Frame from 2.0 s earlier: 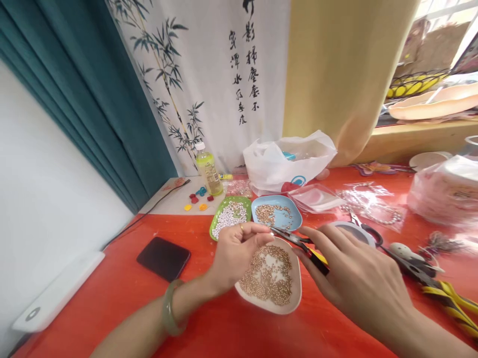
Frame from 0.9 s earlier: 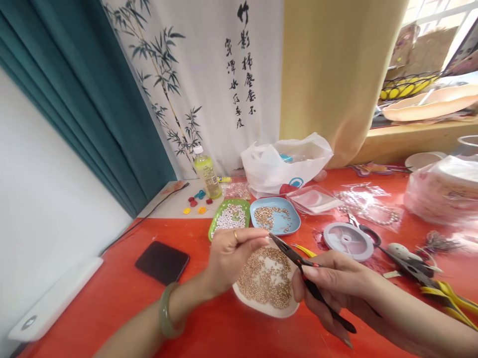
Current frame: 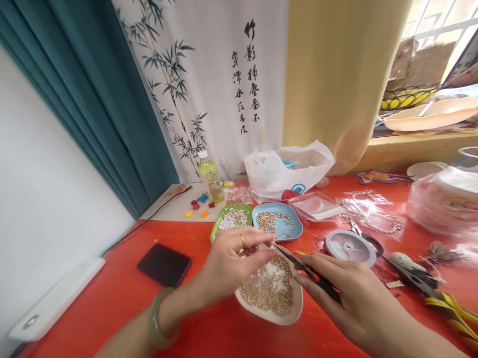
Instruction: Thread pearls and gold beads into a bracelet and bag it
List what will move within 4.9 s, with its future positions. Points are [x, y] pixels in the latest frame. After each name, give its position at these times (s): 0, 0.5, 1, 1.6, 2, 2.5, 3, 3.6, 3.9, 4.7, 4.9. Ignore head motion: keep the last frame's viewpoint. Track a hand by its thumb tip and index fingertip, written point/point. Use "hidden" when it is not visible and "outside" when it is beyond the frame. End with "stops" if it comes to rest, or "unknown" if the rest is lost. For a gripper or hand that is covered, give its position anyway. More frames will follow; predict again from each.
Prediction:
pearl and gold bead bracelet: [258, 271] [257, 274] [257, 280] [248, 287] [255, 258] [247, 285] [254, 279] [265, 257] [268, 257] [263, 272] [262, 273]
left hand: [274, 252]/[279, 240] [276, 250]/[279, 250] [276, 250]/[277, 246] [274, 248]/[275, 243] [270, 252]/[276, 245] [268, 247]/[276, 244] [268, 247]/[278, 242] [269, 246]/[279, 241] [269, 248]/[279, 242] [273, 252]/[280, 246] [273, 252]/[279, 246]
right hand: [299, 275]/[291, 274] [301, 273]/[294, 268] [306, 268]/[301, 251] [310, 266]/[308, 251] [310, 265]/[309, 254] [309, 266]/[303, 262] [304, 279]/[307, 292] [303, 270]/[305, 289] [301, 270]/[312, 297] [302, 280]/[308, 301] [301, 279]/[304, 297]

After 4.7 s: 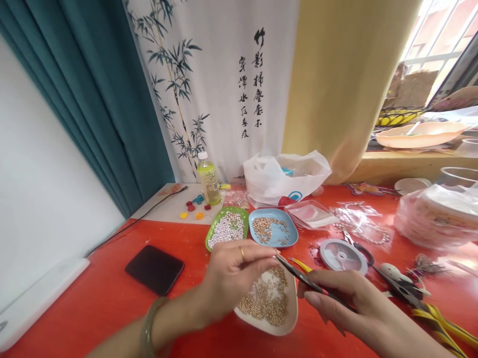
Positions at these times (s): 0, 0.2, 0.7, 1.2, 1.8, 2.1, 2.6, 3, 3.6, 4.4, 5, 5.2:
black-handled needle-nose pliers: [311, 283] [311, 283] [313, 289] [309, 287] [305, 285] [303, 278] [305, 277] [304, 276] [309, 276] stops
left hand: [275, 262]/[282, 255] [275, 261]/[281, 256] [276, 266]/[279, 266] [276, 267]/[280, 267] [278, 263]/[277, 252] [273, 258]/[278, 252] [274, 260]/[284, 255] [272, 260]/[283, 255] [277, 262]/[283, 255] [275, 264]/[286, 260] [273, 268]/[283, 269] [275, 265]/[284, 268]
right hand: [304, 291]/[308, 313] [302, 290]/[303, 308] [305, 292]/[297, 299] unknown

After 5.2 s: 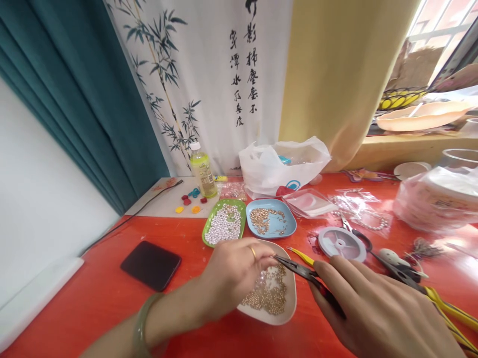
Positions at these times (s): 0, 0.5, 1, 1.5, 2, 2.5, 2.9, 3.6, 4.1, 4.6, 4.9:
black-handled needle-nose pliers: [311, 277] [326, 289] [321, 300] stops
pearl and gold bead bracelet: [261, 282] [263, 273] [264, 272] [276, 290] [280, 314] [284, 340] [288, 316] [268, 280] stops
left hand: [273, 258]/[282, 260] [272, 247]/[281, 237] [269, 241]/[286, 235] [275, 268]/[293, 242] [312, 348]/[338, 353] [310, 338]/[308, 314] [287, 286]/[287, 283] [249, 236]/[249, 238] [231, 223]/[233, 223] [236, 229]/[239, 230] [241, 222]/[242, 223]
right hand: [318, 278]/[318, 281] [332, 289]/[326, 277] [304, 301]/[309, 283] [281, 280]/[274, 293] [317, 312]/[330, 342] [311, 306]/[315, 328] [296, 259]/[294, 269] [268, 219]/[267, 223] [272, 218]/[271, 223] [279, 215]/[278, 221] [298, 215]/[305, 223]

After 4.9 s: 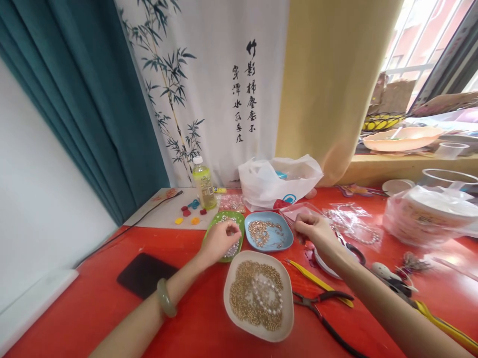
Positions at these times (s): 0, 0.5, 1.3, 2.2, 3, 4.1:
small gold jewelry finding: hidden hidden hidden [271, 255] [278, 262] hidden
left hand: [240, 234]/[240, 235] [269, 254]/[268, 251] [275, 265]/[281, 265] [267, 252]/[268, 258] [272, 259]/[268, 257] [275, 270]/[276, 268]
right hand: [293, 228]/[300, 236] [301, 255]/[314, 256] [303, 223]/[287, 227] [274, 259]/[273, 265] [286, 268]/[290, 279] [280, 270]/[269, 268]

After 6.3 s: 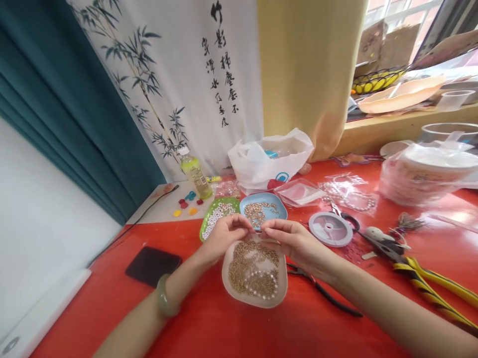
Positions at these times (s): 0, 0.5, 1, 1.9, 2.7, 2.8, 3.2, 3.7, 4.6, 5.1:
pearl and gold bead bracelet: [261, 281] [259, 285] [260, 282] [249, 259] [251, 257] [250, 258] [237, 260] [240, 275] [246, 258] [250, 259]
small gold jewelry finding: [262, 229] hidden hidden hidden [271, 239] [272, 240] [273, 234] [268, 239] [255, 246] [254, 246]
left hand: [249, 232]/[252, 229] [251, 278]/[253, 277] [252, 275]/[253, 277] [249, 223]/[248, 226] [242, 221]/[241, 222] [243, 222]/[242, 222] [245, 227]/[248, 226] [265, 263]/[264, 247] [249, 239]/[257, 241] [250, 239]/[256, 241]
right hand: [267, 229]/[264, 229] [260, 234]/[259, 237] [258, 243]/[258, 244] [278, 247]/[278, 251] [275, 241]/[272, 241] [273, 240]/[270, 239] [276, 233]/[272, 229] [271, 240]/[267, 236] [255, 251]/[257, 248] [254, 251]/[255, 249]

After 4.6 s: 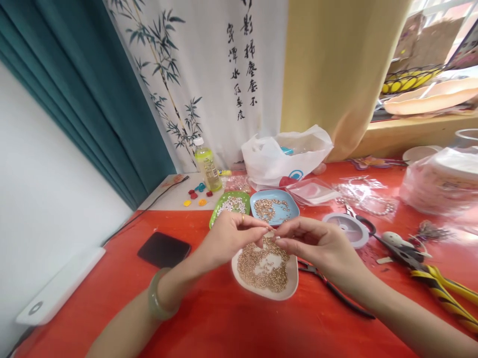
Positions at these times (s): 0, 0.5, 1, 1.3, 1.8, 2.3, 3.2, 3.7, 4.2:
black-handled needle-nose pliers: [323, 277] [323, 277] [323, 277] [323, 277] [323, 277] [323, 277] [337, 268] [309, 227] [290, 233]
pearl and gold bead bracelet: [264, 249] [268, 250] [270, 249] [274, 250] [278, 247] [274, 245] [257, 246] [257, 243] [255, 242]
left hand: [266, 231]/[275, 234] [268, 231]/[273, 234] [275, 233]/[278, 220] [277, 235]/[278, 230] [277, 242]/[291, 234] [273, 239]/[280, 232] [273, 225]/[278, 220] [266, 216]/[272, 214] [265, 214]/[270, 217]
right hand: [276, 243]/[276, 240] [274, 242]/[275, 241] [277, 234]/[279, 234] [279, 237]/[283, 235] [279, 238]/[289, 242] [276, 234]/[273, 236] [342, 277]/[331, 267] [302, 233]/[292, 231] [281, 239]/[274, 238]

